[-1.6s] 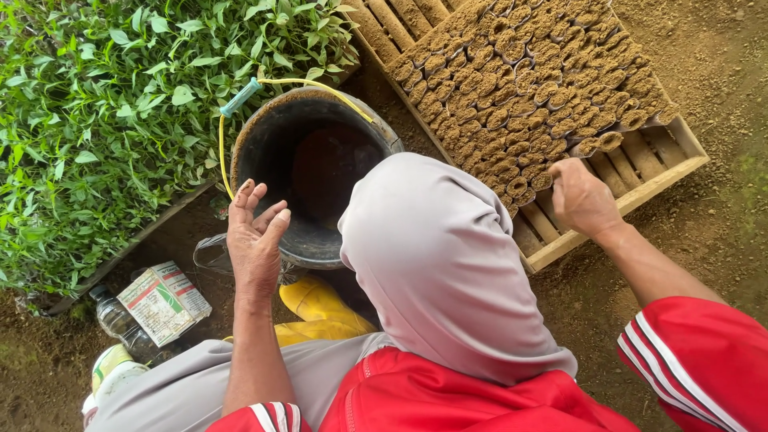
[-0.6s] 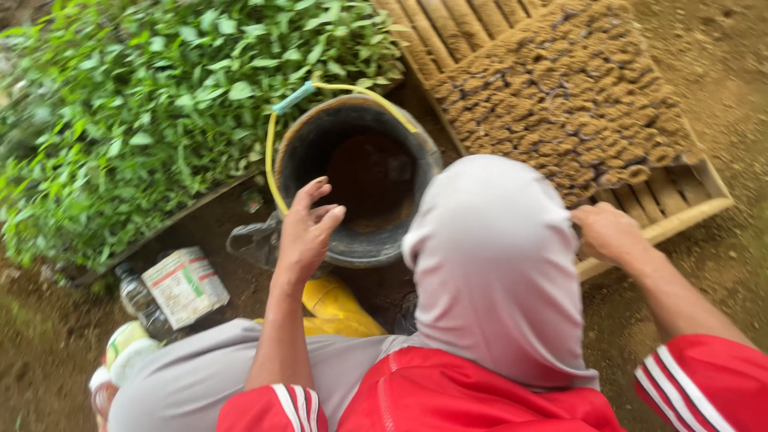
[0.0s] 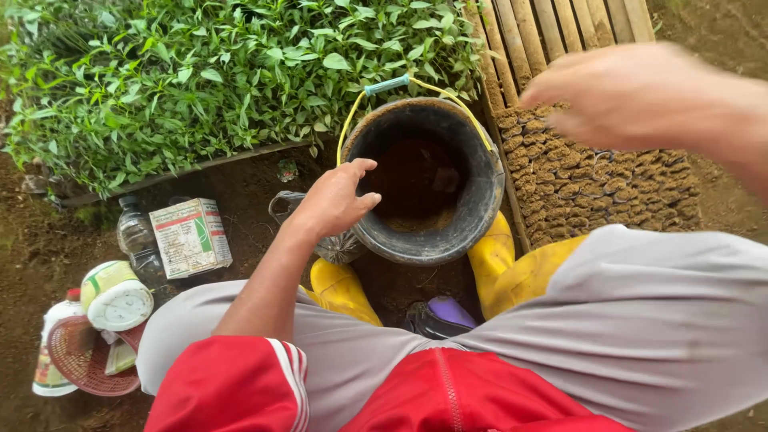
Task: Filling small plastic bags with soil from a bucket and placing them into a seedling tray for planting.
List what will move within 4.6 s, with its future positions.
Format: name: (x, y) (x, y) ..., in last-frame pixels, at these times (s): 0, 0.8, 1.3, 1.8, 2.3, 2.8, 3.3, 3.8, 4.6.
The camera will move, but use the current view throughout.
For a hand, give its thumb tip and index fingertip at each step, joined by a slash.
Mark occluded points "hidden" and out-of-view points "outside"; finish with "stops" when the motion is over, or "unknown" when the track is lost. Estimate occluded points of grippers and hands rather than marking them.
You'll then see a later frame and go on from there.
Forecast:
small clear plastic seedling bag: hidden (421, 164) (408, 162) (395, 140) (410, 128) (403, 127) (402, 123) (405, 129) (398, 137)
left hand: (370, 200)/(369, 165) (384, 185)/(380, 164) (397, 167)/(396, 171) (389, 147)/(393, 145) (393, 137)/(395, 135) (403, 142)/(399, 138) (393, 143)/(394, 127) (399, 143)/(397, 124) (392, 169)/(396, 137)
right hand: (565, 116)/(535, 104) (424, 160)/(426, 158) (403, 161)/(409, 161) (424, 116)/(408, 116) (412, 130)/(408, 131) (407, 119)/(405, 127) (411, 116)/(409, 123) (411, 120)/(409, 124) (400, 207)/(405, 207)

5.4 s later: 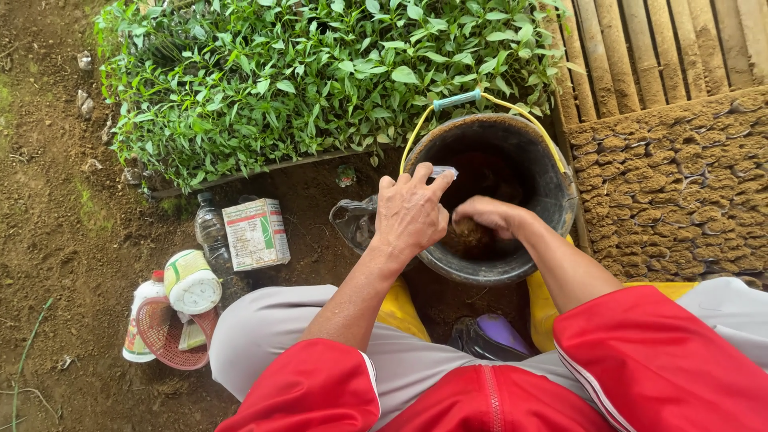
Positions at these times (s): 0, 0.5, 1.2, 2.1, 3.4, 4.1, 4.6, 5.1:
small clear plastic seedling bag: (443, 173) (456, 181) (458, 185) (452, 173) (459, 162) (458, 159) (461, 164) (460, 168)
left hand: (435, 207)/(448, 175) (441, 216)/(457, 185) (447, 218)/(462, 194) (436, 203)/(447, 174) (477, 179)/(471, 151) (473, 179)/(471, 147) (481, 181)/(474, 150) (479, 188)/(471, 152)
right hand: (455, 218)/(455, 226) (490, 107)/(477, 132) (468, 130)/(472, 161) (457, 195)/(448, 167) (478, 173)/(455, 156) (498, 147)/(463, 146) (470, 237)/(488, 233) (458, 185)/(463, 196)

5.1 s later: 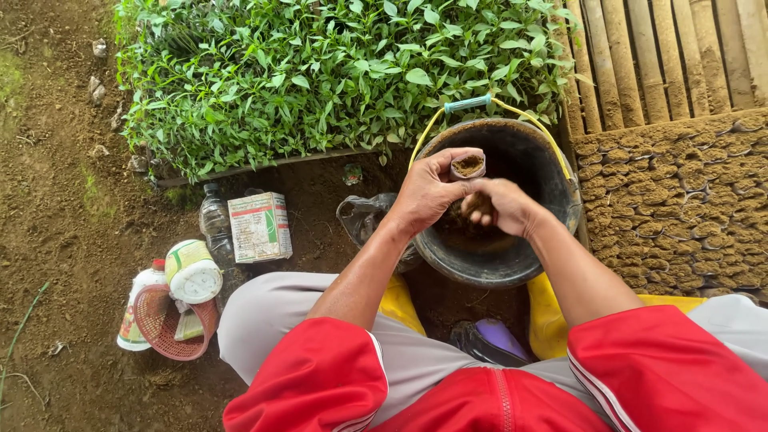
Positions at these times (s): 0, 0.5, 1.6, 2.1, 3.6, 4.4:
small clear plastic seedling bag: (468, 167) (478, 175) (463, 160) (463, 165) (667, 291) (660, 289)
left hand: (486, 187)/(479, 152) (490, 197)/(492, 167) (484, 180)/(479, 152) (471, 188)/(463, 123) (451, 187)/(443, 144) (453, 196)/(445, 152)
right hand: (463, 186)/(467, 197) (539, 75)/(530, 122) (468, 146)/(476, 162) (476, 183)/(472, 153) (676, 300)/(674, 292) (671, 298)/(668, 296)

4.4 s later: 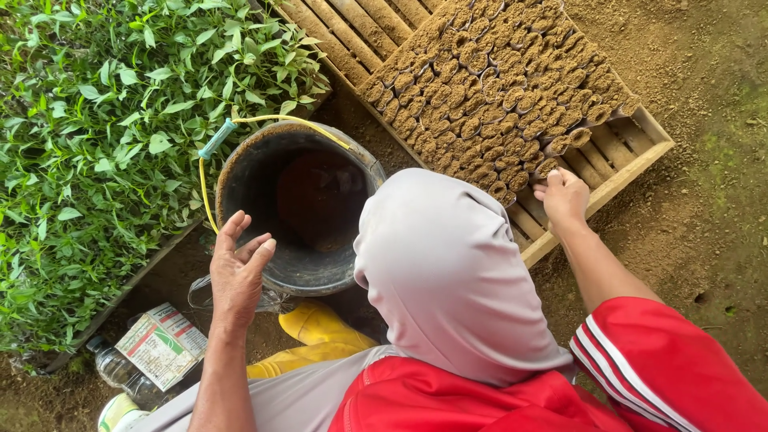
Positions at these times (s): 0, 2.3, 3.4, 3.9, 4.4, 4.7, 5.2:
small clear plastic seedling bag: hidden hidden (284, 204) (268, 193) (269, 201) stops
left hand: (272, 246)/(239, 213) (269, 242)/(249, 216) (278, 214)/(276, 204) (273, 213)/(273, 203) (270, 214)/(266, 200) (270, 214)/(268, 205) (255, 211)/(256, 199)
right hand: (556, 173)/(558, 170) (389, 70)/(367, 55) (287, 190)/(292, 192) (281, 196)/(283, 195) stops

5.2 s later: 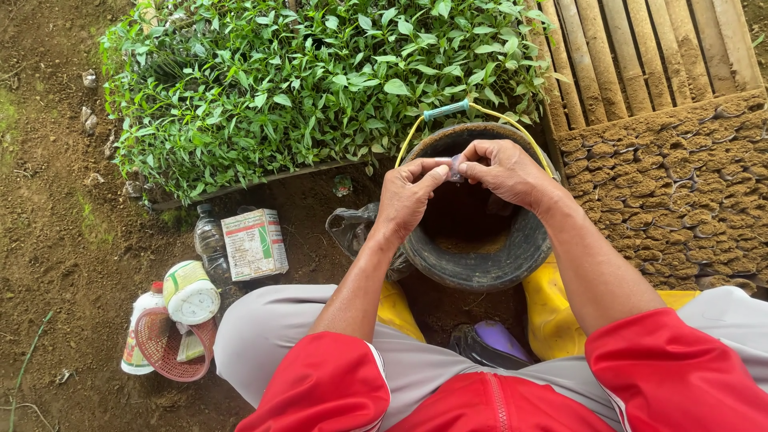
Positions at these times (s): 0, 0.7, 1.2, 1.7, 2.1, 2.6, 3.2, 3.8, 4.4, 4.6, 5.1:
small clear plastic seedling bag: (455, 168) (443, 167) (427, 174) (433, 181) (438, 185) (442, 188) (445, 186) (442, 180) (434, 183) (442, 189) (517, 189)
left hand: (448, 172)/(450, 163) (445, 185)/(441, 166) (427, 195)/(428, 171) (427, 203)/(434, 179) (431, 205)/(439, 186) (438, 207)/(445, 195) (438, 205)/(441, 194) (440, 202)/(444, 183) (451, 197)/(440, 163) (464, 204)/(462, 181) (527, 222)/(539, 190)
right hand: (462, 173)/(461, 173) (466, 172)/(469, 170) (442, 211)/(452, 207) (438, 233)/(450, 239) (476, 137)/(467, 154) (465, 122)/(463, 153) (462, 162)/(433, 155) (442, 193)/(428, 177) (432, 189)/(430, 180) (443, 196)/(441, 187) (610, 199)/(554, 197)

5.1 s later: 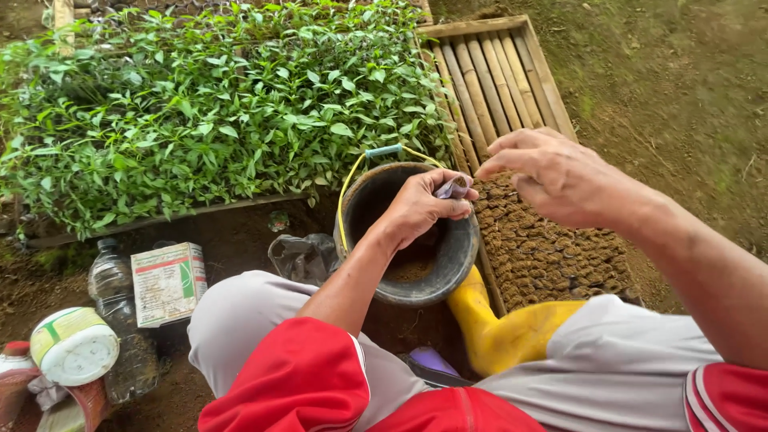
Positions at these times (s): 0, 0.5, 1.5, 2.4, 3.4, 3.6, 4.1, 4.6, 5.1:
small clear plastic seedling bag: (454, 188) (438, 224) (403, 203) (392, 211) (407, 214) (407, 213) (403, 204) (396, 205) (401, 200)
left hand: (463, 212)/(469, 189) (454, 243)/(453, 217) (416, 215)/(416, 189) (406, 225)/(406, 200) (421, 232)/(418, 215) (423, 230)/(421, 213) (420, 221)/(418, 200) (413, 216)/(413, 203) (417, 219)/(418, 196)
right hand: (519, 180)/(484, 184) (467, 207)/(446, 229) (402, 272)/(414, 263) (450, 145)/(448, 171) (426, 151)/(426, 185) (424, 156)/(423, 190) (435, 163)/(406, 183) (389, 200)/(360, 207) (436, 188)/(412, 186)

